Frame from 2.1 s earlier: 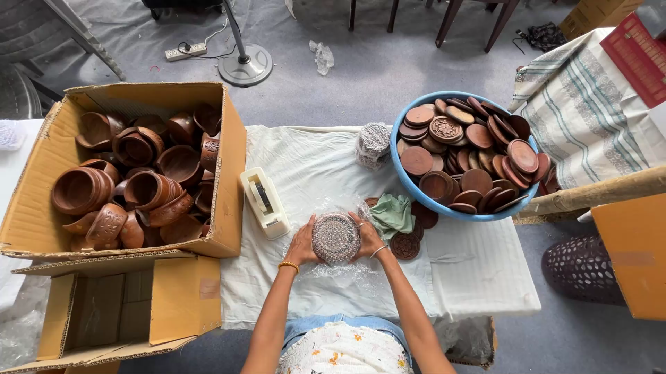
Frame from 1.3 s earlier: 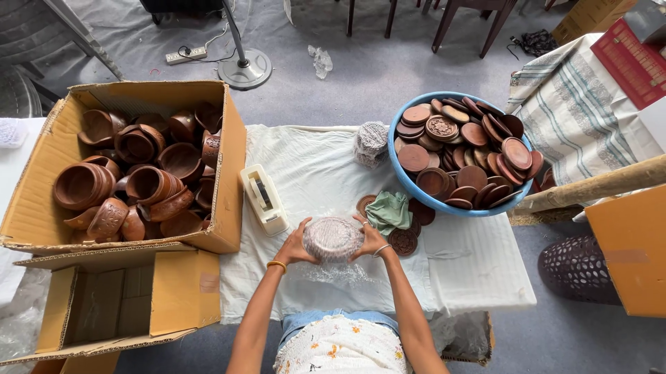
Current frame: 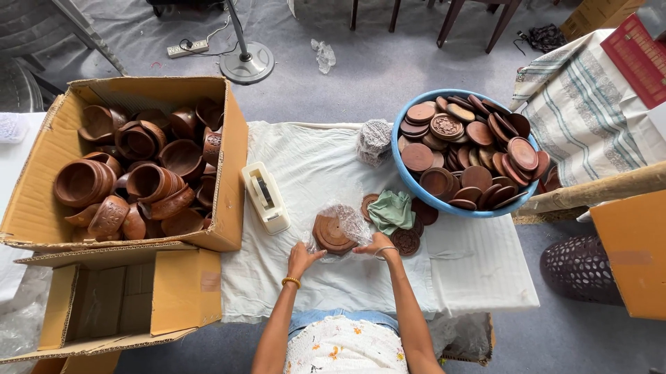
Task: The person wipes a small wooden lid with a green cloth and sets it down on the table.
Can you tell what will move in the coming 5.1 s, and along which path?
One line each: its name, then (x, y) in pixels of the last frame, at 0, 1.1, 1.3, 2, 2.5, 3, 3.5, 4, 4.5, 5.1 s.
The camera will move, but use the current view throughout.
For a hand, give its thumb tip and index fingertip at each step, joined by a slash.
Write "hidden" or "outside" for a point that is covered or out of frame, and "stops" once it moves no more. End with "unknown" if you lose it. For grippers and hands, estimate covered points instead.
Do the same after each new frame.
round carved wooden container: (335, 231) (335, 231) (335, 231) (335, 231) (342, 208) stops
clear bubble wrap sheet: (341, 226) (345, 234) (339, 227) (336, 209) (336, 208) (334, 208) (334, 209) (333, 206) (335, 206) (330, 207)
left hand: (325, 252)/(305, 250) (320, 241)/(318, 247) (318, 236)/(316, 241) (324, 209)/(330, 209) (334, 226)/(326, 208) (340, 230)/(336, 209) (348, 233)/(340, 209) (347, 233)/(337, 213) (342, 231)/(328, 207) (306, 211)/(306, 210)
right hand: (354, 252)/(367, 243) (354, 223)/(356, 223) (347, 211)/(344, 207) (334, 229)/(340, 204) (339, 221)/(344, 204) (334, 225)/(340, 208) (359, 217)/(368, 207) (345, 219)/(343, 215) (337, 218)/(339, 217) (337, 219)/(340, 209)

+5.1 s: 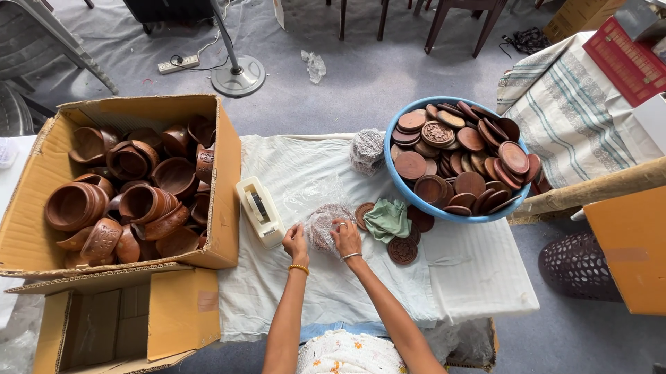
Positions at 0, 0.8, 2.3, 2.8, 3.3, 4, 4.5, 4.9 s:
left hand: (300, 223)/(300, 223) (333, 239)/(324, 224) (328, 235)/(314, 214) (321, 239)/(330, 218) stops
right hand: (331, 232)/(333, 221) (335, 231)/(338, 220) (328, 229)/(326, 226) (329, 212)/(354, 194) (326, 207)/(337, 205) (334, 225)/(333, 216) (330, 243)/(327, 226) (331, 256)/(328, 228)

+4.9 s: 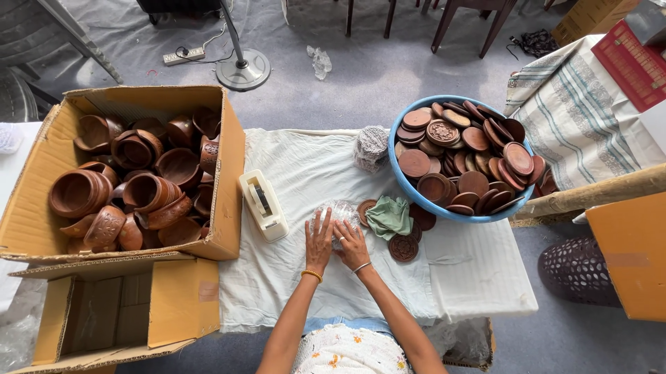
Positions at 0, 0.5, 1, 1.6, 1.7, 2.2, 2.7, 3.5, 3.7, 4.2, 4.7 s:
round carved wooden container: (334, 221) (333, 219) (333, 216) (331, 214) (331, 213) (327, 208) (328, 212) stops
strip of clear tape: hidden hidden hidden hidden hidden hidden (265, 209) (273, 237) (279, 233) (310, 221) (331, 222)
left hand: (326, 232)/(333, 217) (327, 236)/(329, 222) (331, 238)/(334, 222) (329, 243)/(336, 223) (328, 246)/(336, 223) (337, 243)/(333, 217) (332, 249)/(336, 219) (332, 256)/(337, 225) (332, 256)/(336, 227) (337, 254)/(332, 232) (329, 253)/(334, 229)
right hand: (334, 252)/(332, 224) (340, 246)/(331, 226) (346, 239)/(337, 227) (342, 232)/(342, 228) (342, 227)/(340, 223) (270, 203)/(271, 209) (262, 214)/(265, 215) (273, 237)/(275, 242) (277, 234)/(283, 234) (309, 217)/(311, 223) (333, 217)/(335, 225)

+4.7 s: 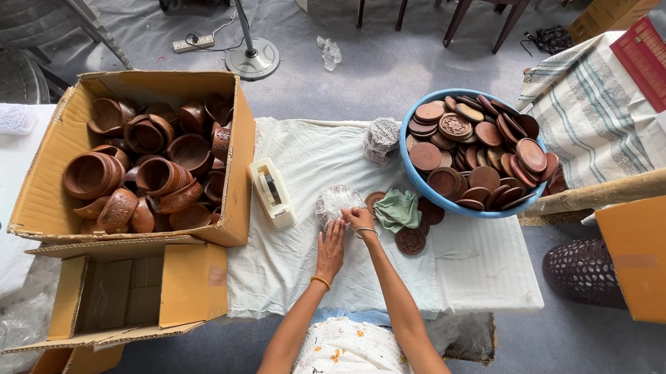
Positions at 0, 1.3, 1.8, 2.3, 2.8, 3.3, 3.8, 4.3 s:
left hand: (337, 244)/(342, 220) (336, 246)/(341, 221) (351, 246)/(337, 209) (340, 235)/(341, 209) (351, 249)/(342, 212) (352, 238)/(336, 202) (352, 247)/(335, 205) (330, 232)/(314, 201)
right hand: (342, 209)/(343, 216) (341, 215)/(359, 229) (348, 221)/(358, 230) (350, 229)/(355, 230) (351, 232)/(353, 230) (362, 220)/(357, 221) (353, 208)/(357, 213) (357, 207)/(344, 210)

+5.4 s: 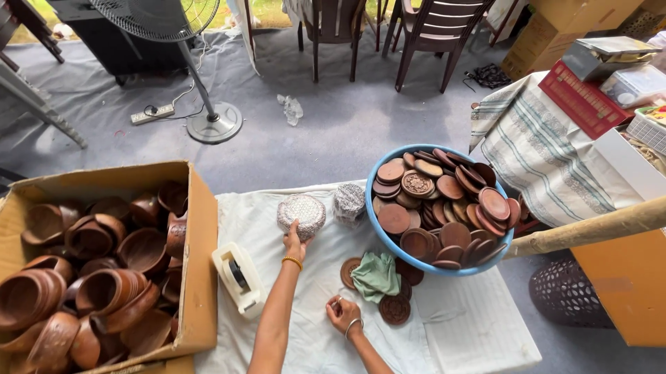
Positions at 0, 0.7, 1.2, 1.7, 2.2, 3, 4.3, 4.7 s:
small wooden bowl: (105, 293) (105, 293) (105, 293) (105, 293) (105, 293) (105, 293) (114, 242) (257, 244)
left hand: (296, 218)/(294, 222) (307, 212)/(303, 222) (337, 237)/(330, 207) (334, 252)/(330, 212) (323, 254)/(319, 232) (168, 265)/(153, 247) (131, 248)/(128, 245) (253, 259)/(260, 250)
right hand: (327, 305)/(330, 305) (325, 303)/(327, 304) (328, 305)/(331, 306) (327, 303)/(330, 304) (325, 295)/(329, 295) (318, 300)/(321, 299) (317, 296)/(320, 296) (316, 293)/(319, 292)

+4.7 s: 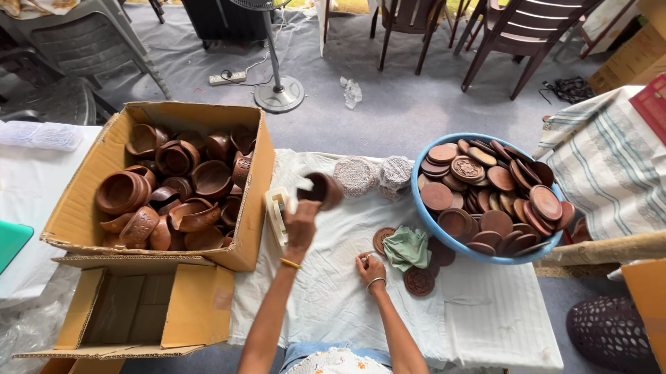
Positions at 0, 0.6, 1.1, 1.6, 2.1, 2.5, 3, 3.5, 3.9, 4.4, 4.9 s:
small wooden bowl: (319, 192) (358, 232) (357, 231) (356, 231) (356, 232) (349, 232) (355, 233) (356, 234) (359, 230) (355, 239) (358, 242)
green cloth: (407, 247) (410, 240) (411, 237) (415, 227) (346, 233) (331, 227) (350, 241) (350, 216) (359, 232) (349, 223) (358, 245)
left hand: (311, 210)/(318, 203) (354, 245)/(358, 244) (354, 249)/(359, 243) (358, 243)/(358, 243) (346, 250)/(347, 244) (343, 254)/(342, 237) (344, 250)/(348, 241) (356, 248)/(351, 237) (345, 244)/(347, 234) (353, 253)/(347, 239) (345, 253)/(344, 242)
right hand: (357, 258)/(359, 258) (391, 249)/(405, 238) (402, 252)/(412, 240) (417, 244)/(414, 226) (346, 246)/(350, 235) (332, 223)/(336, 222) (353, 253)/(349, 235) (356, 217)/(362, 218) (360, 251)/(355, 233) (353, 218)/(355, 222) (361, 260)/(356, 242)

